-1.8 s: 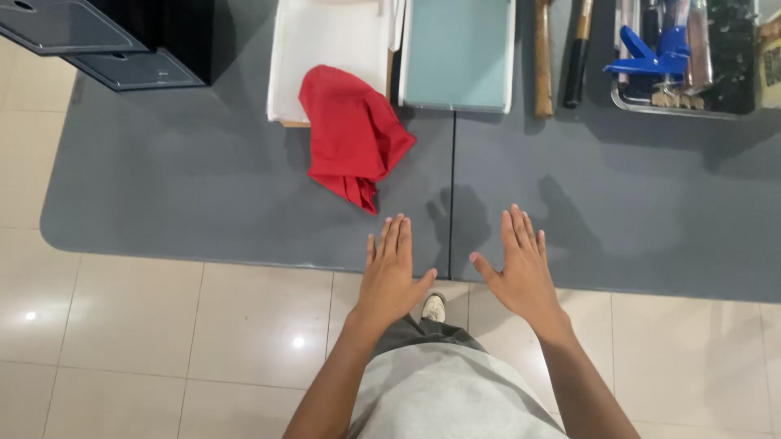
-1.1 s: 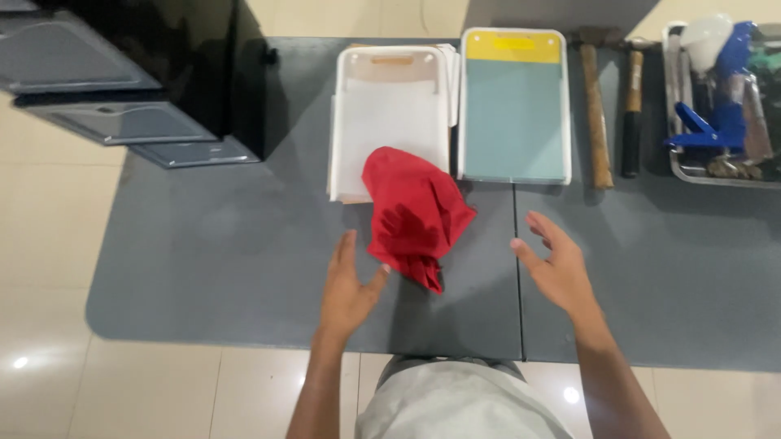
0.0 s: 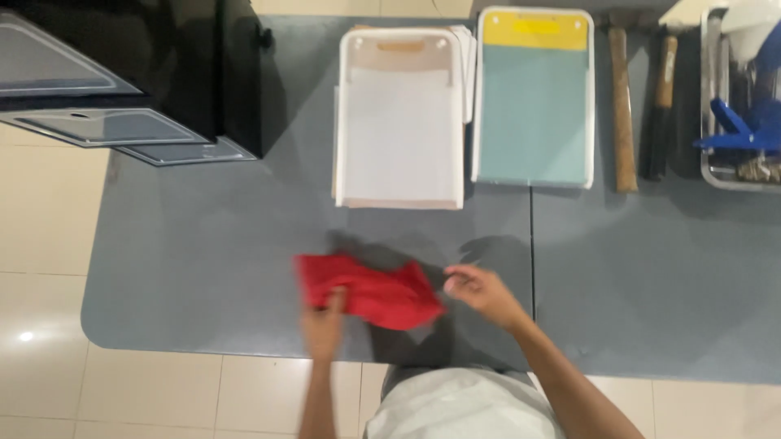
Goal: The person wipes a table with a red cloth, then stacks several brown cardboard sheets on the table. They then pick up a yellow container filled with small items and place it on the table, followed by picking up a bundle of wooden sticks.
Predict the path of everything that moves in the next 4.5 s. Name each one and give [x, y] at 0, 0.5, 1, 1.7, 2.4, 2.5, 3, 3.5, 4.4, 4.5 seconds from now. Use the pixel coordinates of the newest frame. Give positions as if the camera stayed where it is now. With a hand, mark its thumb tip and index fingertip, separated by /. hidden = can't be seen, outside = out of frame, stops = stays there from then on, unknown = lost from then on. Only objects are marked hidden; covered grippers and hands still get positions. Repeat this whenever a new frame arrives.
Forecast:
red cloth: [370, 290] [257, 253] [264, 103] [283, 126] stops
white plastic paper tray: [400, 118] [400, 118] [400, 118] [403, 122] [388, 195] [365, 226] [261, 256] [239, 261] stops
brown folder with white tab: hidden hidden hidden hidden [377, 116] [377, 116] [377, 116] [377, 116] [377, 116] [398, 120]
left hand: [339, 289]/[331, 290] [217, 256]/[180, 240] [262, 136]/[253, 92] [364, 188]/[339, 174] [337, 248]/[327, 239] [316, 280]/[302, 267] [213, 316]/[206, 307] [259, 252]/[244, 237] [369, 187]/[357, 173] [371, 194]/[356, 173]
right hand: [450, 290]/[445, 273] [458, 190]/[469, 180] [459, 192]/[470, 180] [455, 197]/[466, 178] [436, 249]/[439, 230] [412, 276]/[414, 259] [328, 308]/[331, 301] [480, 228]/[479, 232] [461, 186]/[475, 182] [456, 181]/[475, 179]

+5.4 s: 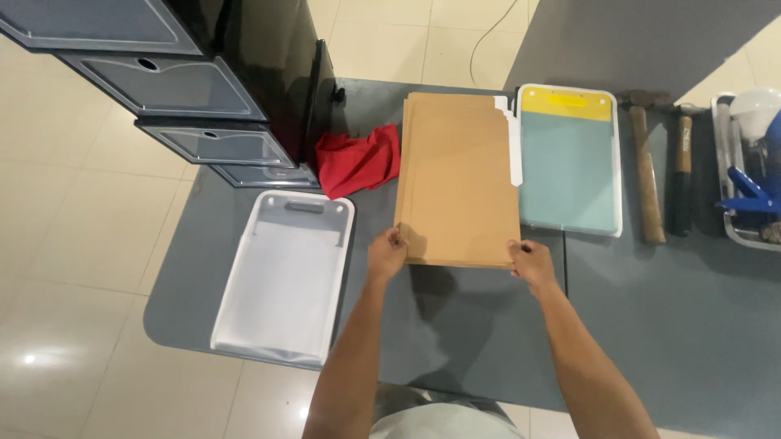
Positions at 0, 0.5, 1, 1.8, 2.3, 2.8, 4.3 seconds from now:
brown folder with white tab: [461, 183] [436, 220] [351, 300] [334, 324] [334, 324] [334, 324] hidden
brown folder with white tab: hidden hidden [456, 189] [456, 189] [473, 180] [467, 229] [337, 325]
brown folder with white tab: hidden hidden hidden hidden hidden [450, 147] [459, 215]
left hand: [404, 241]/[398, 234] [321, 312]/[306, 289] [322, 314]/[316, 298] [337, 359]/[325, 329] [342, 354]/[328, 323] [344, 340]/[324, 314] [302, 398]/[309, 395]
right hand: [506, 242]/[508, 256] [495, 279]/[493, 260] [416, 364]/[420, 333] [484, 261]/[481, 272] [504, 245]/[500, 245] [510, 287]/[505, 285] [459, 275]/[456, 276]

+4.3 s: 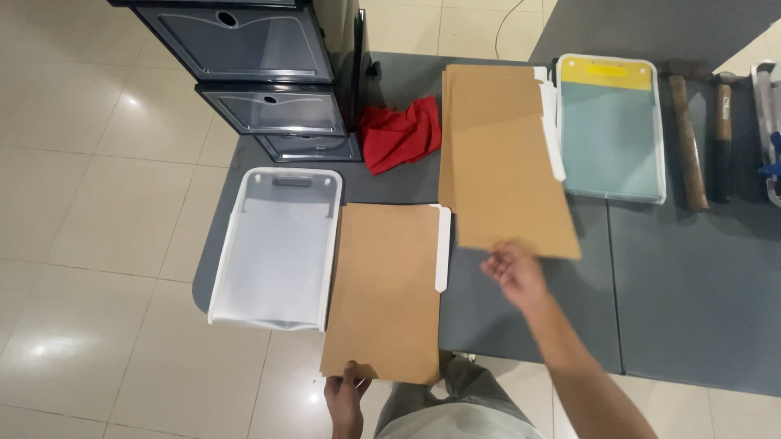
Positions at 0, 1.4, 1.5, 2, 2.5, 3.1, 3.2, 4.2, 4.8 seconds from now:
brown folder with white tab: [512, 183] [403, 269] [403, 269] [403, 269] hidden hidden hidden hidden hidden
brown folder with white tab: hidden [509, 152] [509, 152] [508, 161] [408, 266] [400, 294] [404, 296] [444, 281] [462, 273]
left hand: [348, 364]/[353, 362] [397, 291]/[385, 298] [430, 258]/[427, 257] [460, 223]/[461, 229] [368, 345]/[368, 356] [362, 346]/[340, 346] [369, 345]/[344, 343] [393, 311]/[387, 297] [399, 294]/[398, 283]
right hand: [504, 245]/[500, 247] [547, 249]/[542, 252] [562, 235]/[562, 233] [559, 230]/[556, 225] [465, 334]/[463, 331] [444, 303]/[446, 297] [445, 303]/[448, 300] [484, 301]/[487, 296] [496, 293]/[496, 287]

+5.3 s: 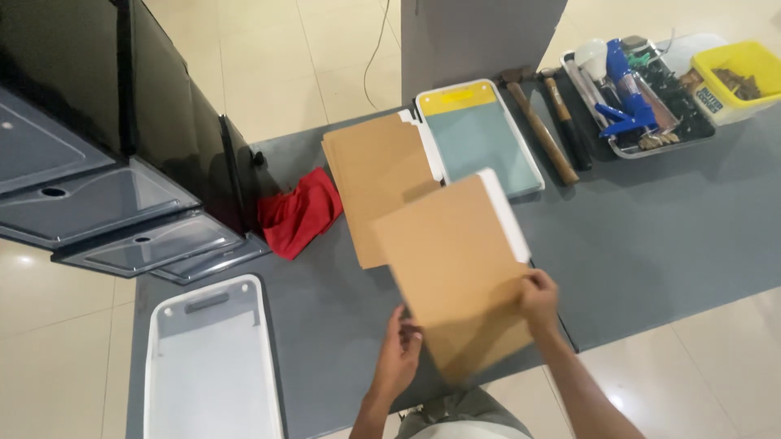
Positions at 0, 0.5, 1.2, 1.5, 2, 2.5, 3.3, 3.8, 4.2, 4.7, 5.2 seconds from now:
brown folder with white tab: [461, 276] [617, 287] [621, 249] [621, 249] [621, 249] hidden hidden hidden hidden hidden hidden
brown folder with white tab: [383, 177] [383, 177] [383, 177] [408, 195] [501, 217] [619, 266] [616, 255] [616, 255] [616, 255] hidden hidden
brown folder with white tab: hidden hidden hidden hidden [387, 172] [387, 172] [394, 183] [459, 214] [584, 256] [613, 267] [631, 244]
brown folder with white tab: hidden hidden hidden hidden hidden hidden hidden [394, 188] [394, 188] [394, 188] [414, 213]
left hand: [414, 330]/[406, 311] [380, 331]/[375, 318] [364, 263]/[362, 269] [383, 272]/[383, 270] [361, 270]/[354, 269] [364, 258]/[350, 261] [360, 267]/[355, 275] [432, 301]/[416, 279] [433, 269]/[419, 258] [363, 267]/[342, 268] [404, 275]/[394, 266]
right hand: [523, 279]/[518, 278] [669, 298]/[665, 299] [594, 231]/[598, 225] [462, 242]/[456, 248] [556, 255]/[551, 255] [674, 319]/[682, 311] [602, 279]/[624, 276] [522, 257]/[521, 240] [652, 310]/[649, 295] [683, 321]/[693, 320] [544, 255]/[543, 249]

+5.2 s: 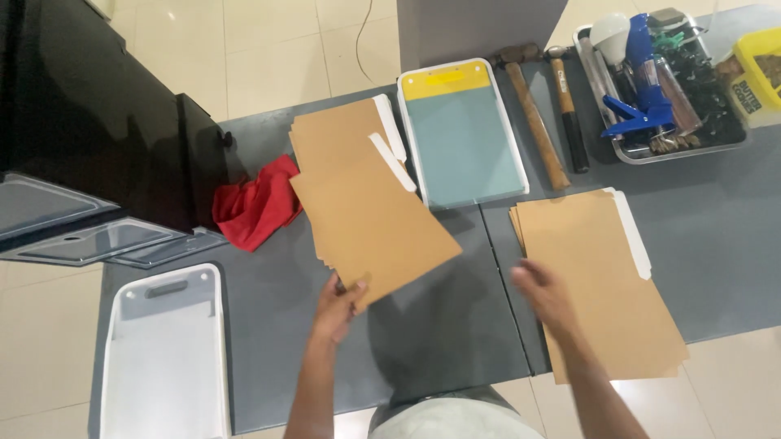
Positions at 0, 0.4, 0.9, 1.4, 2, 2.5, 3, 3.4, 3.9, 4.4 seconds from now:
brown folder with white tab: [373, 221] [483, 244] [607, 293] [590, 290] [590, 290] [590, 290] hidden hidden hidden hidden
brown folder with white tab: [336, 137] [336, 137] [336, 137] [348, 195] [326, 204] [503, 269] [616, 294] [602, 290] stops
left hand: [363, 283]/[358, 270] [393, 285]/[383, 276] [345, 251]/[318, 252] [329, 266]/[316, 275] [357, 271]/[344, 277] [465, 324]/[466, 290] [543, 327]/[532, 297] [393, 271]/[380, 271] [336, 268]/[340, 273] [351, 266]/[347, 268]
right hand: [518, 272]/[521, 262] [552, 277]/[549, 264] [657, 363]/[670, 357] [639, 351]/[699, 369] [453, 289]/[452, 279] [569, 334]/[566, 323] [649, 365]/[641, 360] [656, 373]/[656, 379] [575, 278]/[574, 278] [439, 271]/[438, 268]

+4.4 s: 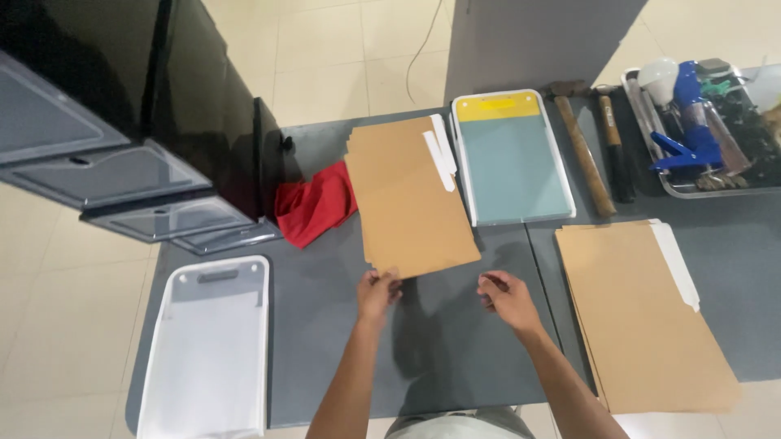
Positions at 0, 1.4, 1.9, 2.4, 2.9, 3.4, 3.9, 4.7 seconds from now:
brown folder with white tab: [412, 204] [621, 305] [648, 294] hidden hidden hidden hidden hidden
brown folder with white tab: hidden [405, 203] [476, 227] [665, 308] [629, 305] [631, 310] [631, 310] hidden
brown folder with white tab: hidden hidden hidden [398, 206] [398, 202] [403, 210] [486, 250] [627, 328]
left hand: [392, 272]/[386, 274] [380, 278]/[381, 286] [443, 296]/[440, 299] [412, 272]/[413, 275] [380, 264]/[382, 267] [374, 272]/[379, 269] [457, 331]/[450, 305] [551, 326]/[533, 299]
right hand: [483, 280]/[481, 278] [693, 380]/[704, 397] [563, 287]/[550, 279] [695, 376]/[693, 371] [665, 390]/[667, 408] [659, 372]/[661, 380] [532, 301]/[526, 293] [662, 404]/[651, 396]

